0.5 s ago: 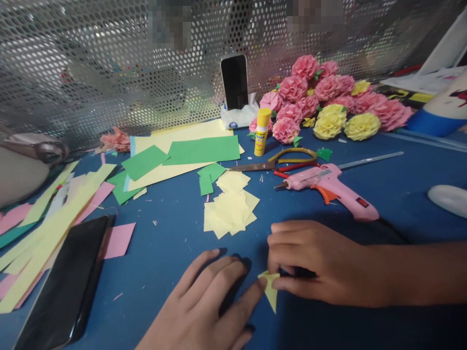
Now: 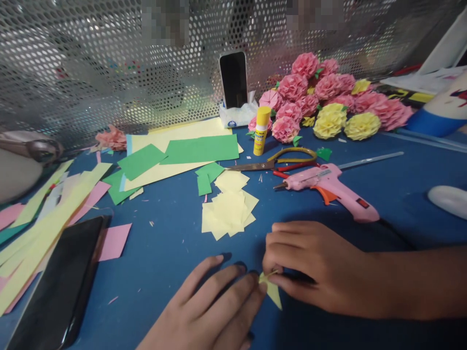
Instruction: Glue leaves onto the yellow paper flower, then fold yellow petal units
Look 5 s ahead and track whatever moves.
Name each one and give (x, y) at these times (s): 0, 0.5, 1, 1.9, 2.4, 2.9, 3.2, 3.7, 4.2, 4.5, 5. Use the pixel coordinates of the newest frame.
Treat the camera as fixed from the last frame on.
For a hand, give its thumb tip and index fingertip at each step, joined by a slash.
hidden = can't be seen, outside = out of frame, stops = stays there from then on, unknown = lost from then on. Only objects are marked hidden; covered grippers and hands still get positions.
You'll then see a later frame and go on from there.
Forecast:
folded yellow paper petal: (271, 289) (270, 281) (272, 281) (265, 269) (263, 265) (264, 267) (264, 267) (264, 267) (264, 264) (265, 266) (267, 268)
left hand: (257, 327)/(265, 292) (257, 320)/(262, 286) (258, 326)/(263, 285) (251, 328)/(265, 285) (252, 338)/(264, 287) (253, 326)/(265, 284) (243, 322)/(266, 288) (254, 328)/(265, 290) (259, 331)/(265, 285) (263, 331)/(267, 283) (256, 327)/(265, 286)
right hand: (273, 273)/(279, 281) (277, 272)/(282, 277) (285, 279)/(280, 279) (280, 279)/(285, 282) (273, 272)/(282, 276) (267, 261)/(275, 265) (268, 259)/(273, 265) (267, 259)/(273, 263) (279, 279)/(273, 274) (290, 273)/(293, 286) (270, 258)/(266, 254)

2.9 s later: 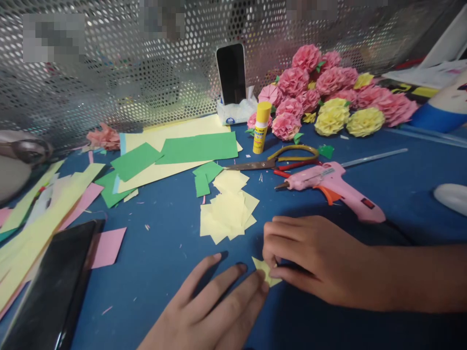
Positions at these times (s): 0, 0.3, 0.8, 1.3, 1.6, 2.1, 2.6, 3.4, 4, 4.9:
folded yellow paper petal: (266, 272) (266, 272) (265, 272) (266, 269) (267, 271) (269, 274) (273, 286) (272, 290) (271, 291) (268, 287)
left hand: (255, 337)/(267, 291) (245, 334)/(268, 295) (256, 339)/(267, 296) (262, 342)/(268, 292) (266, 341)/(269, 290) (258, 338)/(267, 292) (259, 344)/(267, 304) (265, 349)/(266, 300) (253, 333)/(261, 301) (255, 323)/(259, 295)
right hand: (270, 267)/(278, 271) (271, 265)/(276, 271) (270, 265)/(275, 268) (283, 288)/(275, 281) (294, 280)/(296, 292) (272, 264)/(268, 260) (289, 289)/(297, 294) (271, 275)/(270, 279) (278, 282)/(268, 282) (284, 292)/(280, 288)

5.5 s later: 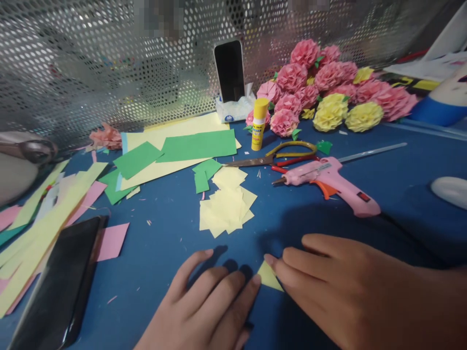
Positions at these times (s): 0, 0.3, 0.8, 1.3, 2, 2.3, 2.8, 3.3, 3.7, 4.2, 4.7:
folded yellow paper petal: (269, 276) (271, 281) (271, 284) (259, 268) (256, 264) (256, 264) (256, 264) (255, 264) (258, 266) (252, 275) (252, 274)
left hand: (254, 313)/(259, 282) (256, 319)/(262, 285) (249, 333)/(262, 288) (251, 334)/(264, 285) (249, 331)/(262, 287) (256, 320)/(263, 285) (255, 324)/(260, 285) (251, 314)/(259, 285) (245, 315)/(263, 294) (240, 332)/(258, 308) (233, 315)/(255, 291)
right hand: (301, 284)/(291, 290) (276, 306)/(266, 267) (278, 276)/(275, 276) (276, 272)/(278, 277) (257, 253)/(262, 258) (257, 253)/(262, 259) (259, 248)/(260, 252) (275, 268)/(262, 264) (271, 261)/(260, 256) (286, 275)/(281, 282) (274, 276)/(265, 273)

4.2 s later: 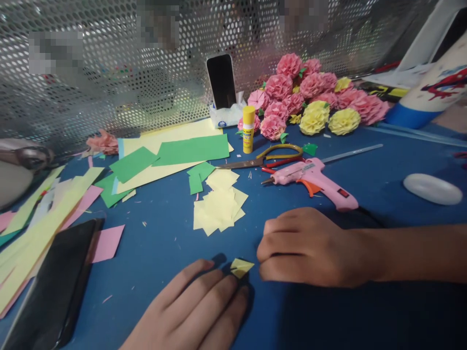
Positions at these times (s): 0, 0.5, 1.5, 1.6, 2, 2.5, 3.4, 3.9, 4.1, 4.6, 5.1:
folded yellow paper petal: (242, 267) (242, 267) (239, 269) (244, 277) (244, 274) (243, 271) hidden hidden hidden hidden (174, 211)
yellow paper square: hidden hidden hidden hidden hidden hidden (222, 199) (225, 207) (215, 203) (243, 240) (243, 236)
left hand: (229, 317)/(247, 297) (223, 304)/(244, 282) (229, 301)/(247, 284) (230, 302)/(250, 288) (236, 317)/(259, 297) (205, 300)/(234, 276) (225, 204)/(217, 193) (230, 203)/(217, 197) (212, 199)/(211, 194) (234, 230)/(230, 235) (239, 239)/(237, 241)
right hand: (270, 262)/(268, 272) (260, 266)/(254, 265) (255, 278)/(252, 267) (255, 278)/(250, 263) (258, 287)/(258, 280) (258, 274)/(250, 266) (272, 286)/(260, 290) (268, 263)/(253, 263) (265, 257)/(251, 257) (259, 236)/(255, 220) (258, 237)/(258, 236)

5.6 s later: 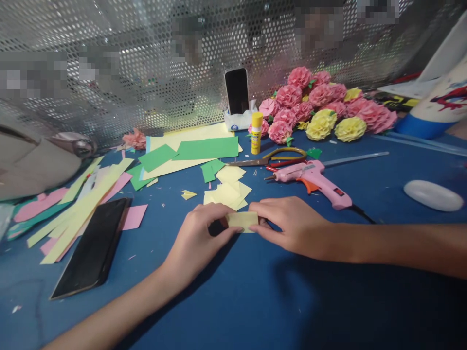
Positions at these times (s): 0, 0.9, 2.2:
right hand: (252, 225)/(260, 227) (251, 226)/(258, 231) (252, 228)/(269, 233)

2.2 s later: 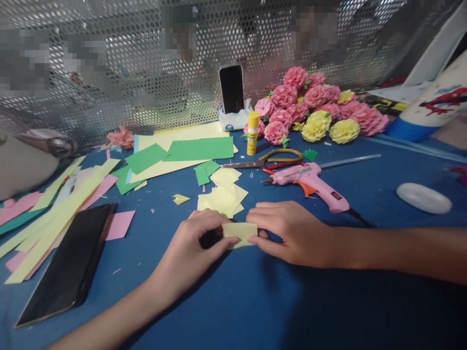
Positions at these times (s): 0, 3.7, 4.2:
yellow paper square: (240, 234) (240, 249) (243, 246)
right hand: (249, 236)/(267, 241) (255, 271)/(244, 250) (257, 256)/(250, 254)

